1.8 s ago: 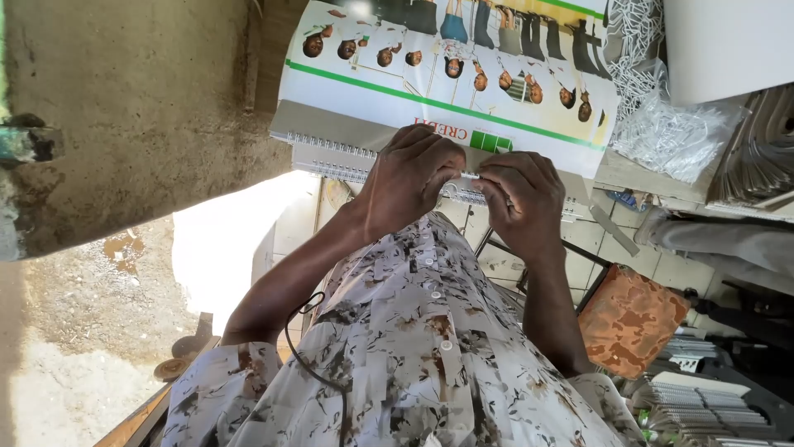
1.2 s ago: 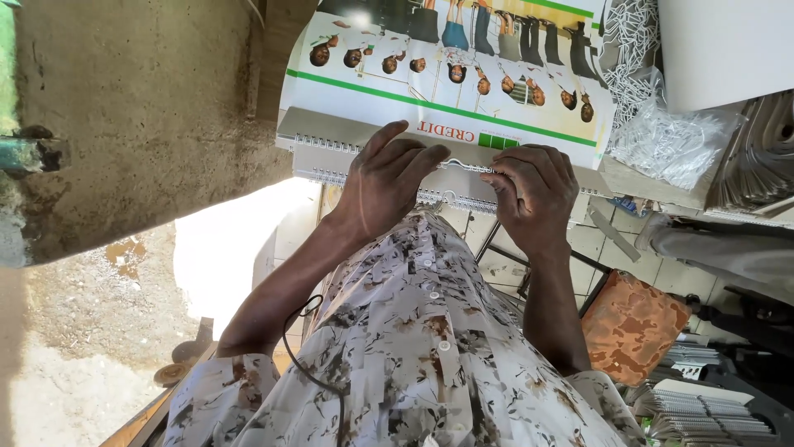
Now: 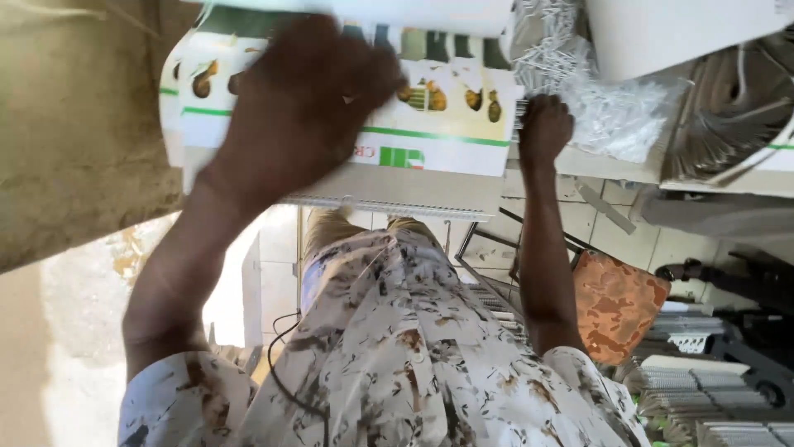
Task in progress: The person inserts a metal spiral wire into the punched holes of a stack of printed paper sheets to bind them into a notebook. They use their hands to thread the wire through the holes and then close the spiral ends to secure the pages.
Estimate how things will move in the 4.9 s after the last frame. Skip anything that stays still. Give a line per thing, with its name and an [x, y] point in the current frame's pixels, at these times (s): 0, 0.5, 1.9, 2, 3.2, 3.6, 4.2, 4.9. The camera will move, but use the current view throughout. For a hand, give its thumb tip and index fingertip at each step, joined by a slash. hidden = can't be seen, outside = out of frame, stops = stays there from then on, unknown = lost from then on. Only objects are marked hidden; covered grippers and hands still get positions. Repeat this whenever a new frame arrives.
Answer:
spiral-bound printed calendar: [397, 15] [189, 27] [189, 27] [189, 27] [189, 27] [189, 27] hidden hidden
spiral-bound printed calendar: [391, 118] [318, 106] [303, 111] [302, 114] [293, 110] [287, 104] [265, 74] [217, 7]
spiral-bound printed calendar: hidden hidden hidden hidden hidden [183, 187] [183, 187] [306, 111]
white wire hanger hook: hidden hidden [331, 195] [330, 198] [341, 194] [339, 178] hidden hidden
left hand: [346, 124]/[352, 100] [313, 197]/[324, 188] [300, 183]/[308, 190] [295, 180]/[302, 188] [324, 184]/[332, 191] [313, 170]/[317, 179] unknown
right hand: [526, 118]/[530, 118] [440, 154]/[429, 148] [346, 199]/[348, 202] [342, 200]/[344, 203] [350, 183]/[355, 194] [356, 176]/[366, 183] [531, 123]/[523, 120] [421, 173]/[413, 165]

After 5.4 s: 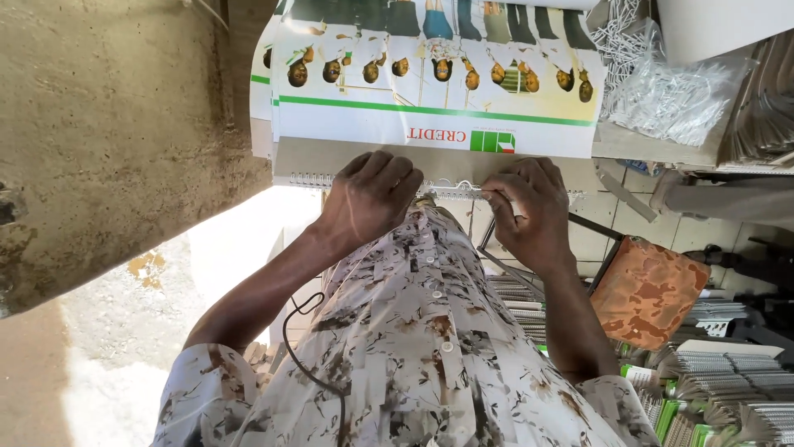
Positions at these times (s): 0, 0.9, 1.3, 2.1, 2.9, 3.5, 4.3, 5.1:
spiral-bound printed calendar: [434, 94] [428, 94] [432, 88] [428, 86] [432, 86] outside outside outside
spiral-bound printed calendar: hidden hidden hidden hidden hidden [482, 109] [482, 109] [447, 98]
white wire hanger hook: [464, 184] [446, 178] [440, 179] [458, 174] [473, 177] hidden hidden hidden
left hand: [409, 172]/[406, 183] [398, 161]/[401, 170] [399, 157]/[395, 175] [443, 168]/[445, 179] [469, 177]/[463, 178] outside [436, 177]/[459, 118] [419, 193]/[416, 182]
right hand: [488, 187]/[485, 187] [472, 183]/[468, 188] [462, 184]/[458, 188] [464, 171]/[464, 174] [464, 166]/[471, 174] [612, 110]/[611, 104] [648, 82]/[636, 81] [597, 103]/[596, 101]

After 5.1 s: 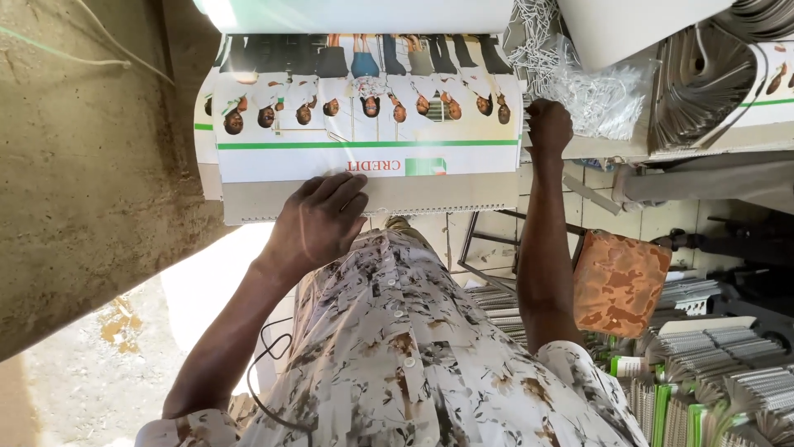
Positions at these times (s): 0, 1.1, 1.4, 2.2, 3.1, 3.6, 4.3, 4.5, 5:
spiral-bound printed calendar: [370, 124] [367, 127] [368, 118] [355, 121] [351, 124] [354, 121] [351, 120] [353, 119] [357, 111]
white wire hanger hook: hidden hidden hidden [403, 200] [369, 200] [398, 199] [393, 190] [395, 190] [388, 182]
left hand: [366, 214]/[362, 204] [353, 207]/[353, 207] [348, 199]/[352, 206] [362, 199]/[354, 201] [335, 184]/[338, 201] [371, 195]/[382, 201] [371, 179]/[378, 189] [389, 183]/[382, 187] [372, 184]/[377, 177]
right hand: [531, 114]/[530, 112] [536, 133]/[539, 134] [552, 128]/[554, 122] [423, 200]/[425, 204] [380, 207]/[388, 203] [401, 191]/[400, 196] [399, 188]/[404, 189] [400, 188]/[406, 192] [407, 176]/[415, 186]

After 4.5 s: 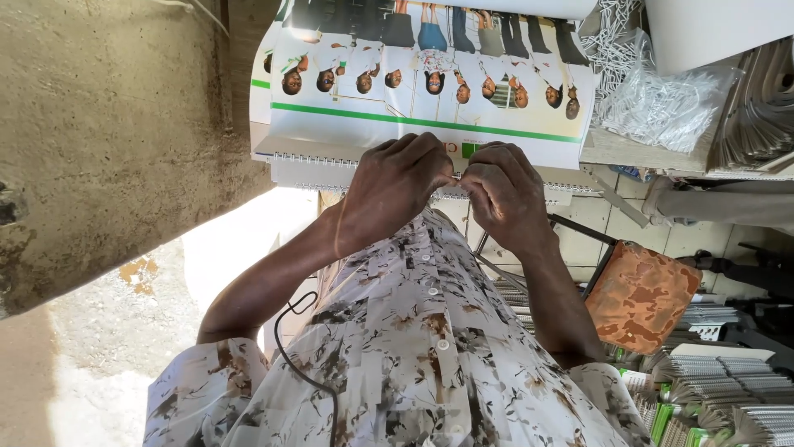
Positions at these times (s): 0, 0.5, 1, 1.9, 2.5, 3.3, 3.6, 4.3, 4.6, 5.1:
spiral-bound printed calendar: [424, 97] [434, 88] [525, 10] [512, 2] stops
spiral-bound printed calendar: [310, 176] [310, 176] [310, 176] [432, 102] [433, 102] [427, 101] [431, 95] [427, 93] stops
white wire hanger hook: hidden hidden hidden [478, 176] [458, 188] [442, 185] [455, 186] [458, 177] stops
left hand: [450, 169]/[442, 172] [435, 168]/[442, 161] outside [406, 186]/[409, 187] [411, 177]/[408, 183] [405, 163]/[403, 177] [438, 178]/[443, 187] [429, 170]/[446, 178] [452, 169]/[444, 176] [460, 173]/[449, 167]
right hand: [461, 176]/[466, 181] [471, 165]/[478, 176] [639, 124]/[638, 123] [506, 178]/[495, 174] [475, 195]/[474, 196] [437, 193]/[449, 175] [466, 176]/[464, 182] [460, 174]/[460, 175] [460, 171]/[465, 176] [457, 170]/[468, 181]

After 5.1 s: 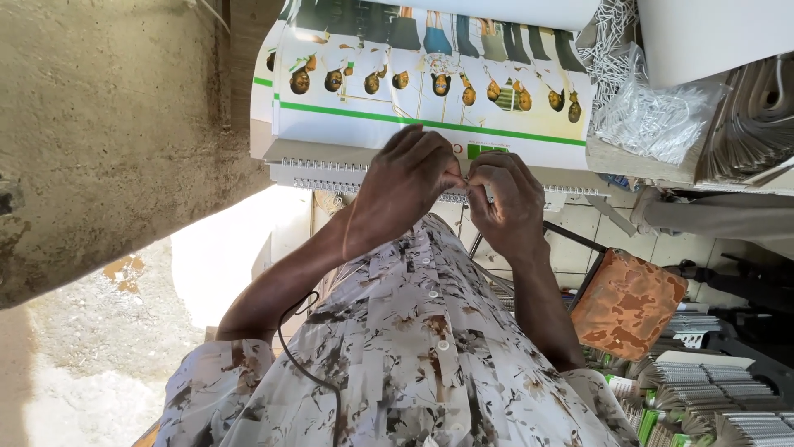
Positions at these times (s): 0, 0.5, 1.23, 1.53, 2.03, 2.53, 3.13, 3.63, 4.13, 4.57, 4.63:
spiral-bound printed calendar: [432, 99] [437, 99] outside outside stops
spiral-bound printed calendar: hidden [460, 117] [460, 117] [460, 117] [435, 99] [436, 93] [425, 101] [423, 102] [437, 102] [432, 96] [430, 95]
white wire hanger hook: hidden hidden hidden hidden hidden [466, 186] [434, 184] [426, 180] [457, 182] [454, 176] [453, 174]
left hand: [463, 178]/[453, 172] [455, 171]/[463, 153] outside/[475, 35] [441, 151]/[458, 122] [411, 189]/[417, 177] [416, 174]/[413, 181] [411, 171]/[410, 176] [398, 164]/[400, 175] [440, 173]/[444, 182] [436, 165]/[442, 170] [438, 163]/[444, 169]
right hand: [460, 175]/[471, 186] [469, 168]/[475, 174] [599, 129]/[597, 131] [587, 103]/[581, 109] [553, 144]/[548, 149] [486, 188]/[487, 191] [450, 185]/[449, 189] [430, 191]/[441, 179] [466, 176]/[459, 182] [463, 172]/[455, 177] [464, 170]/[456, 176]

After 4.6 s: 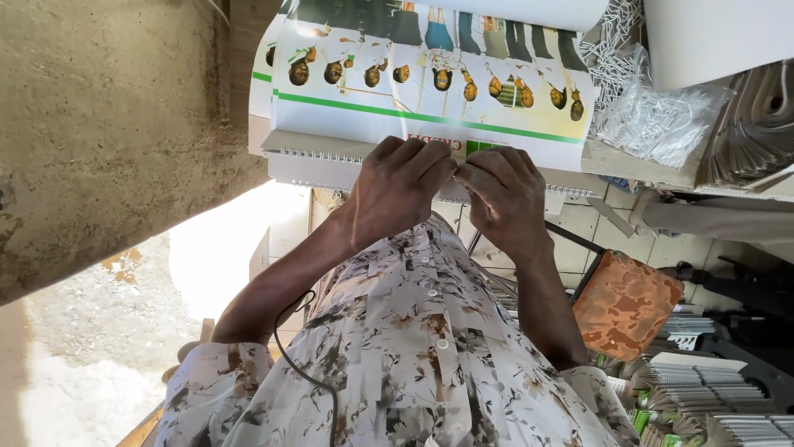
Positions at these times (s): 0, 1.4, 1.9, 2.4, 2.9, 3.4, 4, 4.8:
spiral-bound printed calendar: [432, 97] outside [514, 10] stops
spiral-bound printed calendar: [310, 174] [310, 174] [310, 174] [432, 105] stops
white wire hanger hook: hidden hidden hidden hidden [451, 192] [427, 192] [448, 194] [454, 186]
left hand: [438, 164]/[445, 169] [498, 45]/[497, 64] [422, 202]/[413, 183] [416, 178]/[420, 178] [418, 183]/[413, 184] [387, 163]/[389, 171] [438, 187]/[437, 194] [446, 176]/[440, 179]
right hand: [465, 171]/[456, 177] [595, 116]/[589, 117] [593, 102]/[593, 105] [530, 165]/[529, 166] [467, 195]/[472, 198] [443, 198]/[447, 201] [448, 189]/[455, 191] [455, 181]/[462, 186]

